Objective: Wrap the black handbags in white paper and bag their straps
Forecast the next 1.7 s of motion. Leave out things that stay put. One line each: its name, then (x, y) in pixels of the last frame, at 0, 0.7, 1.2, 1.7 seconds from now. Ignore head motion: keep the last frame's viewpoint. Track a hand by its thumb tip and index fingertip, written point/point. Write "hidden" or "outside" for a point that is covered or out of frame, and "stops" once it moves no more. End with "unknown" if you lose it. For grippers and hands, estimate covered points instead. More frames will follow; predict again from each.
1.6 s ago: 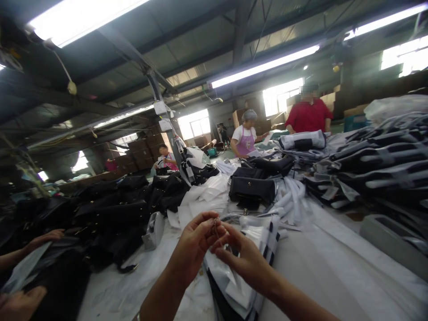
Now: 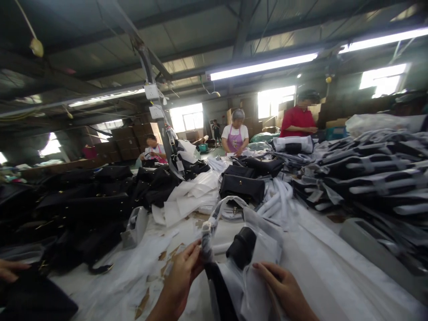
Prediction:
black handbag wrapped in white paper: (239, 267) (282, 294) (278, 295) (284, 301)
left hand: (202, 244)/(205, 240) (286, 289)/(280, 266) (253, 294)/(249, 276) (272, 306)/(250, 259)
right hand: (257, 264)/(251, 265) (281, 280)/(272, 290) (303, 319)/(288, 301) (295, 301)/(276, 294)

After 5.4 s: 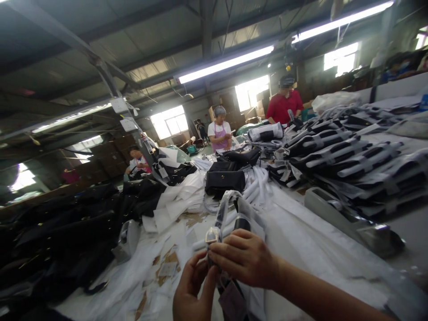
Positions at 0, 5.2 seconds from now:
black handbag with gold clasp: (224, 182) (212, 177)
left hand: (211, 268)/(208, 258) (225, 196)/(209, 193)
right hand: (218, 264)/(212, 257) (235, 170)/(235, 180)

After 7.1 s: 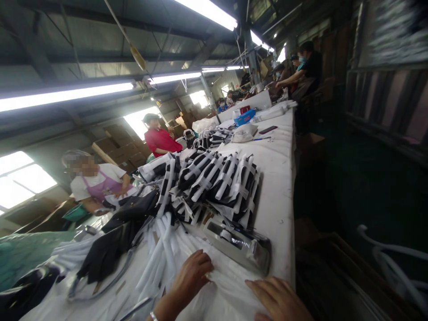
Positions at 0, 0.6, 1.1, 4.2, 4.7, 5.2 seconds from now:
white wrapping paper sheet: (227, 290) outside (134, 267) hidden hidden hidden
left hand: (212, 277)/(214, 273) (209, 265)/(206, 256) (134, 264)/(153, 242) unknown
right hand: (260, 312)/(245, 283) (213, 281)/(210, 245) (142, 245)/(158, 242) outside unknown

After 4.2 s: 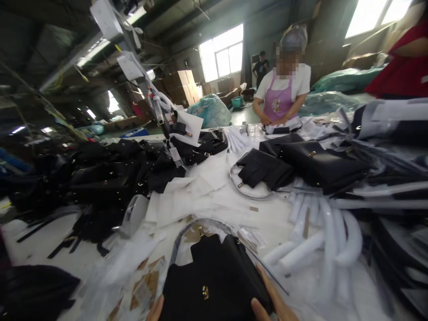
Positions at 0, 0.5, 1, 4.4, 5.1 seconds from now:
black handbag with gold clasp: (211, 285) outside hidden outside outside

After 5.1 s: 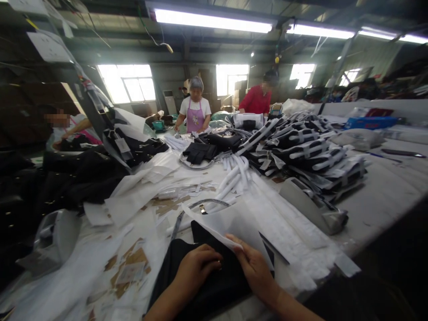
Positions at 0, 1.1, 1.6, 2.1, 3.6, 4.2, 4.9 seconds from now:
white wrapping paper sheet: (231, 232) (207, 265) (212, 264) (214, 258) (210, 250) (213, 256) (214, 257)
right hand: (234, 246)/(225, 238) (226, 289)/(205, 277) outside/(210, 279) outside/(210, 274) (217, 264)/(217, 263) (226, 294)/(214, 272) (229, 293)/(214, 272)

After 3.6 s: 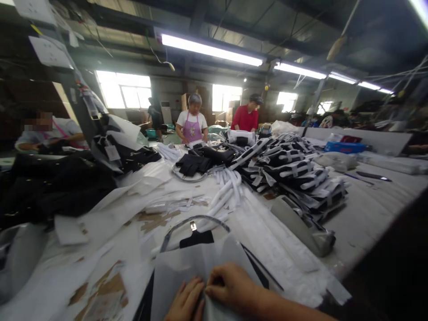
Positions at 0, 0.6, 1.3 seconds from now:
white wrapping paper sheet: (201, 275) (205, 283) (206, 284)
left hand: (201, 303)/(205, 285) (200, 305)/(204, 295) (202, 305)/(209, 301)
right hand: (209, 292)/(208, 291) outside/(205, 303) outside/(205, 303)

